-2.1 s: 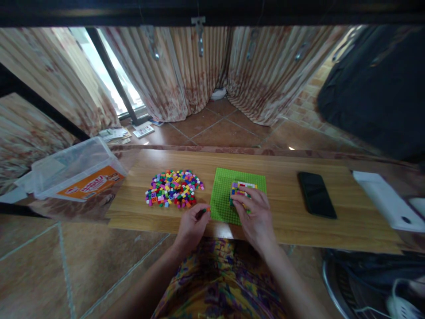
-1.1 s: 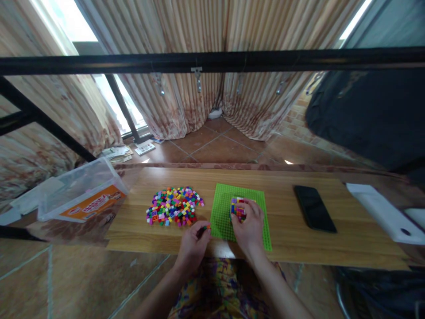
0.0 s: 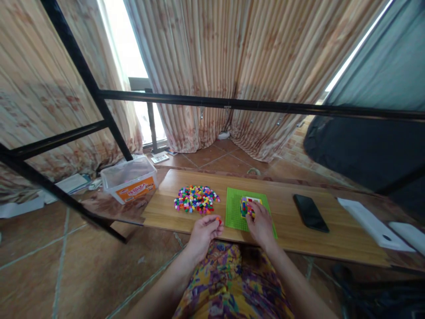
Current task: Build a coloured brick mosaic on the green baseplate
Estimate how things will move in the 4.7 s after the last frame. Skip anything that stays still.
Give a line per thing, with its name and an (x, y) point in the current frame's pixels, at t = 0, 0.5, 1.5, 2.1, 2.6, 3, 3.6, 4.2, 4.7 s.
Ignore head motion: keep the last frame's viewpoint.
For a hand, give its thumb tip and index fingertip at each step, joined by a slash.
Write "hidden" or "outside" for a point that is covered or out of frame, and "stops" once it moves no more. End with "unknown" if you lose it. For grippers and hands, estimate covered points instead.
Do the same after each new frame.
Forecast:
small red brick: (220, 221) (229, 225) (267, 232) (259, 218) (246, 210) (245, 209) (247, 209) (246, 210) hidden
small orange brick: hidden hidden (240, 234) hidden hidden hidden hidden hidden (245, 213)
left hand: (222, 221)/(220, 219) (232, 230)/(230, 227) (244, 239)/(240, 235) (243, 236)/(238, 235) (240, 218)/(240, 217) (243, 220)/(244, 213) (245, 218)/(247, 211) stops
right hand: (248, 214)/(246, 204) (231, 230)/(226, 229) (270, 236)/(264, 235) (261, 218)/(257, 218) (249, 210)/(246, 212) (249, 209)/(247, 210) (251, 206)/(252, 202) (250, 208)/(250, 202) (250, 214)/(245, 208)

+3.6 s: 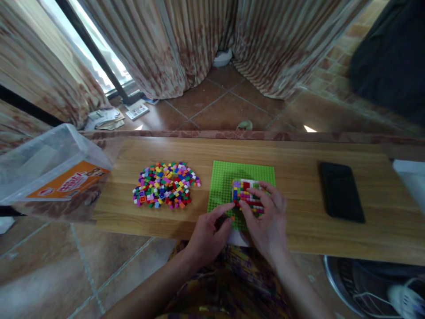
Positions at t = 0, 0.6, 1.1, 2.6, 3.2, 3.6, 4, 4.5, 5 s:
small orange brick: hidden hidden (232, 219) (230, 207) (235, 203) stops
left hand: (232, 219)/(237, 206) (233, 220)/(238, 207) (229, 224)/(235, 216) (226, 222)/(233, 210) (231, 223)/(239, 205) (231, 223)/(239, 205) (231, 223)/(240, 205) (227, 220)/(230, 204) (232, 223)/(233, 210)
right hand: (245, 200)/(247, 191) (242, 201)/(244, 190) (239, 223)/(232, 211) (238, 211)/(233, 208) (241, 206)/(237, 203) (241, 204)/(239, 197) (242, 204)/(238, 200) (246, 215)/(239, 209) (234, 223)/(228, 218)

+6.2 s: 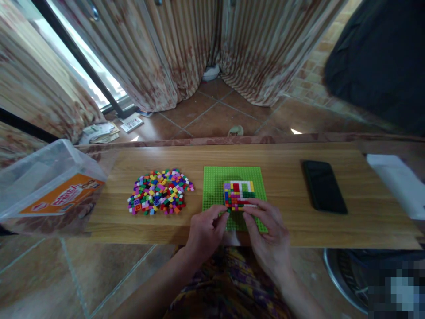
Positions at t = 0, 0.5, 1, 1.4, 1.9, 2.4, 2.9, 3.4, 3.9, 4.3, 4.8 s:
small green brick: (228, 210) (229, 209) (227, 209) (225, 207) (219, 214) (217, 215) (223, 213) (226, 211) stops
left hand: (226, 215)/(230, 213) (229, 212)/(229, 215) (229, 211)/(226, 216) (226, 211)/(225, 218) (221, 219)/(222, 214) (216, 218)/(223, 214) (222, 217)/(225, 213) (224, 215)/(227, 213) (227, 216)/(226, 216) (226, 213)/(226, 215) (220, 213)/(223, 212)
right hand: (247, 215)/(242, 211) (248, 212)/(242, 208) (241, 206)/(248, 191) (234, 205)/(247, 186) (233, 206)/(240, 189) (254, 201)/(253, 190) (252, 200)/(250, 191) stops

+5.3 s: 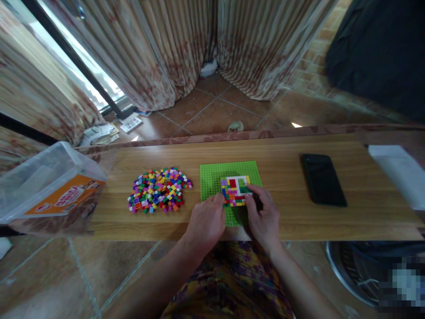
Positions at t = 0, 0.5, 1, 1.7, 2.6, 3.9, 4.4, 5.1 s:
green baseplate with brick mosaic: (231, 192) (231, 192) (231, 192) (229, 195) (238, 205) (229, 202) (231, 196) (229, 197)
left hand: (220, 208)/(223, 207) (223, 211)/(224, 200) (225, 201)/(224, 197) (221, 205)/(222, 197) (212, 190)/(216, 182) (226, 190)/(227, 173) (200, 197)/(200, 177) (134, 197)/(133, 187)
right hand: (249, 196)/(247, 187) (249, 196)/(247, 187) (249, 196)/(246, 188) (254, 190)/(254, 176) (257, 187)/(252, 182) (230, 184)/(231, 169) (230, 182)/(231, 171) (170, 180)/(169, 177)

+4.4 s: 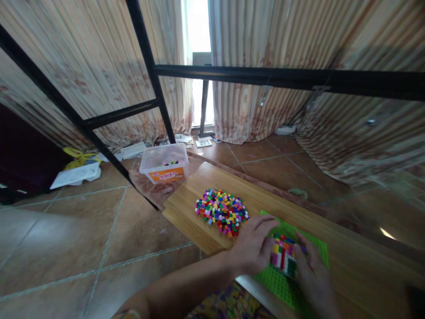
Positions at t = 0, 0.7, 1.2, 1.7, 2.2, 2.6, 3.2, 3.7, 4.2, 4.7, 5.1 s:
small light purple brick: hidden hidden (230, 217) (234, 224) (240, 224) hidden hidden hidden hidden hidden (246, 236)
square orange brick: (202, 210) (202, 210) (202, 210) (202, 210) (202, 210) (202, 210) (202, 210) (203, 213) (209, 213) (216, 213) (240, 232)
left hand: (272, 241)/(281, 225) (206, 201)/(207, 193) (226, 219)/(231, 214) (233, 225)/(236, 227) (227, 211)/(229, 209) (222, 214)/(227, 211) (195, 205)/(197, 200) (205, 214)/(208, 205) (201, 218)/(210, 211) (217, 218)/(218, 210) (238, 232)/(243, 238)
right hand: (297, 246)/(296, 235) (236, 205)/(235, 203) (232, 221)/(227, 216) (237, 227)/(232, 223) (243, 226)/(240, 221) (231, 236)/(231, 235) (240, 233)/(236, 230) (240, 235)/(234, 234) (239, 237)/(234, 237) (241, 236)/(236, 231) (245, 239)/(240, 230)

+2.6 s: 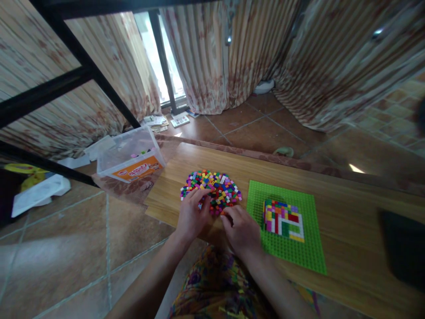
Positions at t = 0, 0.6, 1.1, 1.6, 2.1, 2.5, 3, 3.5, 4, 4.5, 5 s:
small light purple brick: hidden hidden hidden hidden hidden (237, 215) (284, 215) (275, 201) stops
square orange brick: (188, 199) (188, 199) (190, 202) (195, 201) (201, 201) (230, 214) (245, 217) hidden hidden hidden hidden
left hand: (209, 198)/(214, 194) (179, 195)/(181, 188) (192, 202)/(194, 191) (189, 207)/(197, 198) (203, 206)/(203, 195) (228, 214)/(235, 219) (245, 218)/(249, 219) (265, 210)/(265, 203) (267, 216)/(273, 204) (266, 218)/(272, 204) (266, 217)/(269, 199)
right hand: (224, 215)/(223, 215) (231, 212)/(227, 209) (231, 214)/(226, 214) (231, 216)/(226, 216) (232, 216)/(226, 212) (236, 219)/(230, 211) (287, 222)/(281, 211) (278, 203)/(273, 199) (275, 203)/(269, 200) (274, 203)/(268, 200) (282, 198)/(274, 193)

